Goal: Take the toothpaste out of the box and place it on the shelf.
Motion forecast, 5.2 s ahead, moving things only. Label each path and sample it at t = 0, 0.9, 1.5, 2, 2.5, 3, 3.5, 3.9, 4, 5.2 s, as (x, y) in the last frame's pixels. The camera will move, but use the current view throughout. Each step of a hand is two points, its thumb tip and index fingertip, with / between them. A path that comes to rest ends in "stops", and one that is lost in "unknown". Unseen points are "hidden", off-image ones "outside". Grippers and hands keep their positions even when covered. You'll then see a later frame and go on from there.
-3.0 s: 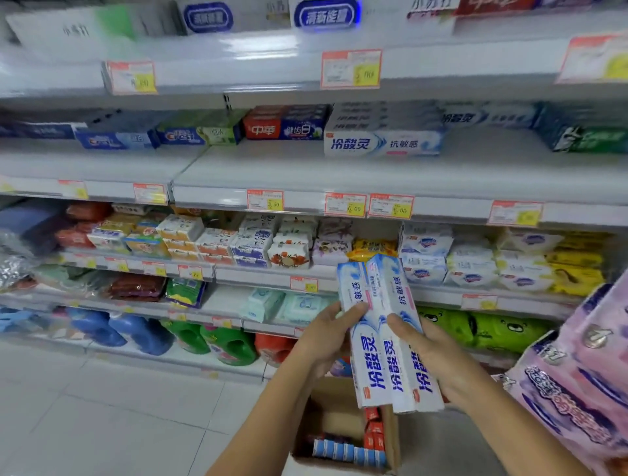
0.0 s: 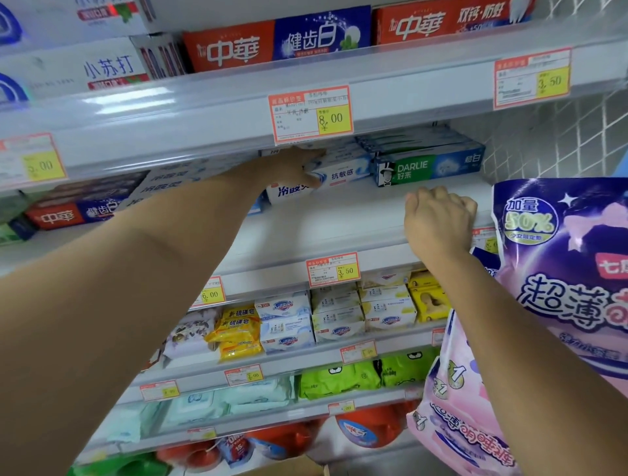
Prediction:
white and blue toothpaste cartons: (322, 174) (323, 166) (317, 171) (312, 171) (279, 181) stops
left hand: (318, 179)/(322, 147) (318, 174)/(321, 141) (395, 160)/(391, 141) (390, 166)/(387, 146) (216, 391)/(194, 414) outside outside outside outside outside
right hand: (420, 193)/(425, 203) (422, 192)/(425, 204) (418, 193)/(423, 201) (418, 193)/(423, 198) (284, 378)/(305, 383) outside outside outside outside outside

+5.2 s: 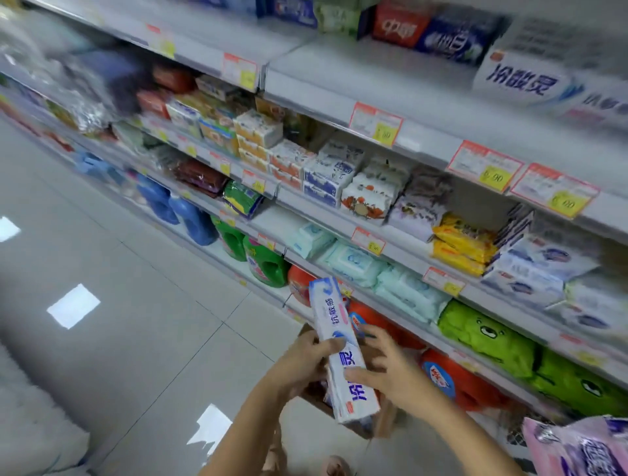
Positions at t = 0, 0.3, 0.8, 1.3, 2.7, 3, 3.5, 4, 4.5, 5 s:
white and blue toothpaste cartons: (342, 348) (349, 317) (340, 270) (431, 163) outside outside outside outside outside outside
left hand: (350, 343)/(349, 342) (340, 299)/(344, 308) (325, 243)/(333, 256) (465, 159)/(447, 141) outside outside outside outside outside outside
right hand: (345, 381)/(353, 334) (347, 341)/(347, 312) (334, 296)/(339, 262) (412, 176)/(402, 178) outside outside outside outside outside outside

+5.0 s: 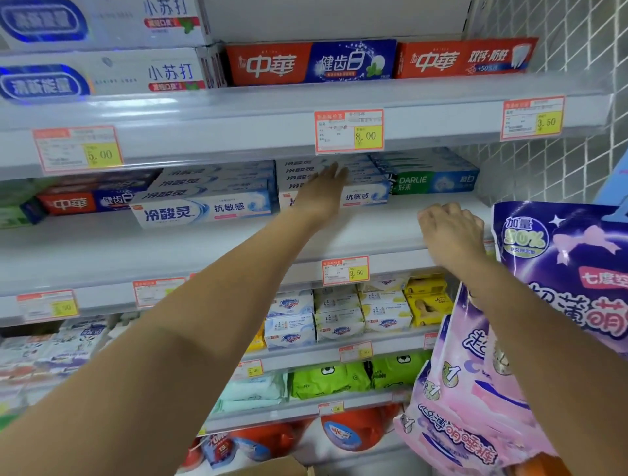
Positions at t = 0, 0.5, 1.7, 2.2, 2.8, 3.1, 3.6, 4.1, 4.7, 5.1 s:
white and blue toothpaste cartons: hidden outside hidden outside outside outside outside outside (319, 351) (422, 226)
left hand: (332, 194)/(345, 162) (226, 401)/(212, 416) outside outside outside outside outside (222, 457)/(230, 448) (328, 331)/(311, 296) (381, 233)/(370, 192)
right hand: (432, 209)/(430, 213) (328, 424)/(301, 403) outside outside outside outside outside outside (283, 381)/(274, 348) (392, 244)/(386, 244)

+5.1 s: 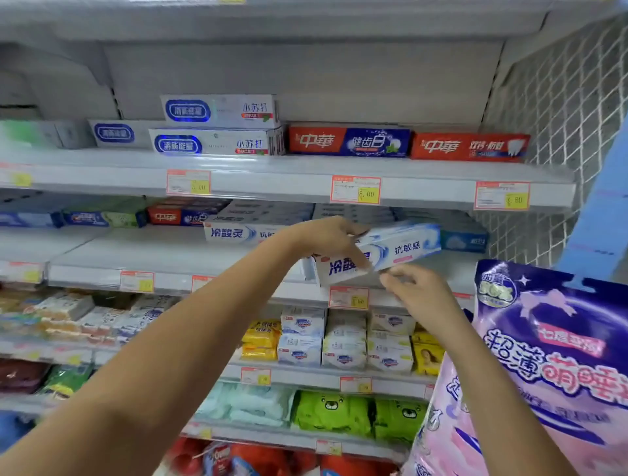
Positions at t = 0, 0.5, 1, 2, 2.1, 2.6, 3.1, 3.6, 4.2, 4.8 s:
white and blue toothpaste cartons: (378, 252) (373, 253) (365, 250) (346, 249) stops
left hand: (371, 264)/(372, 234) (357, 264)/(367, 231) (335, 260)/(324, 242) (313, 251)/(308, 249) (288, 245)/(284, 241) (222, 248)/(218, 234) (230, 242)/(225, 230) (217, 241)/(216, 233) (147, 466)/(134, 460) outside
right hand: (380, 274)/(378, 276) (409, 258)/(424, 245) (394, 266)/(413, 245) (379, 252)/(404, 229) (364, 240)/(385, 217) (284, 235)/(304, 228) (297, 227)/(307, 217) (266, 229)/(269, 217) outside outside

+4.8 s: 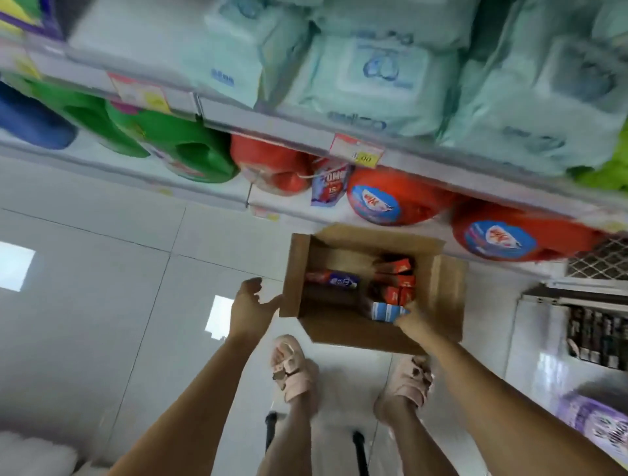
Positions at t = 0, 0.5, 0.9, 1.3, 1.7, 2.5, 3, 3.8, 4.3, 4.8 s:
white and blue toothpaste cartons: (386, 312) (387, 310) (381, 309) (375, 309) (369, 308) (417, 411) hidden hidden hidden hidden
left hand: (286, 294)/(261, 279) (286, 285)/(287, 299) (283, 283)/(283, 296) (281, 288)/(280, 300) (281, 289)/(278, 299) (386, 400)/(407, 369) unknown
right hand: (390, 322)/(398, 308) (366, 306)/(398, 305) (372, 299)/(401, 303) (357, 304)/(386, 296) (363, 304)/(383, 293) (478, 442)/(457, 366) unknown

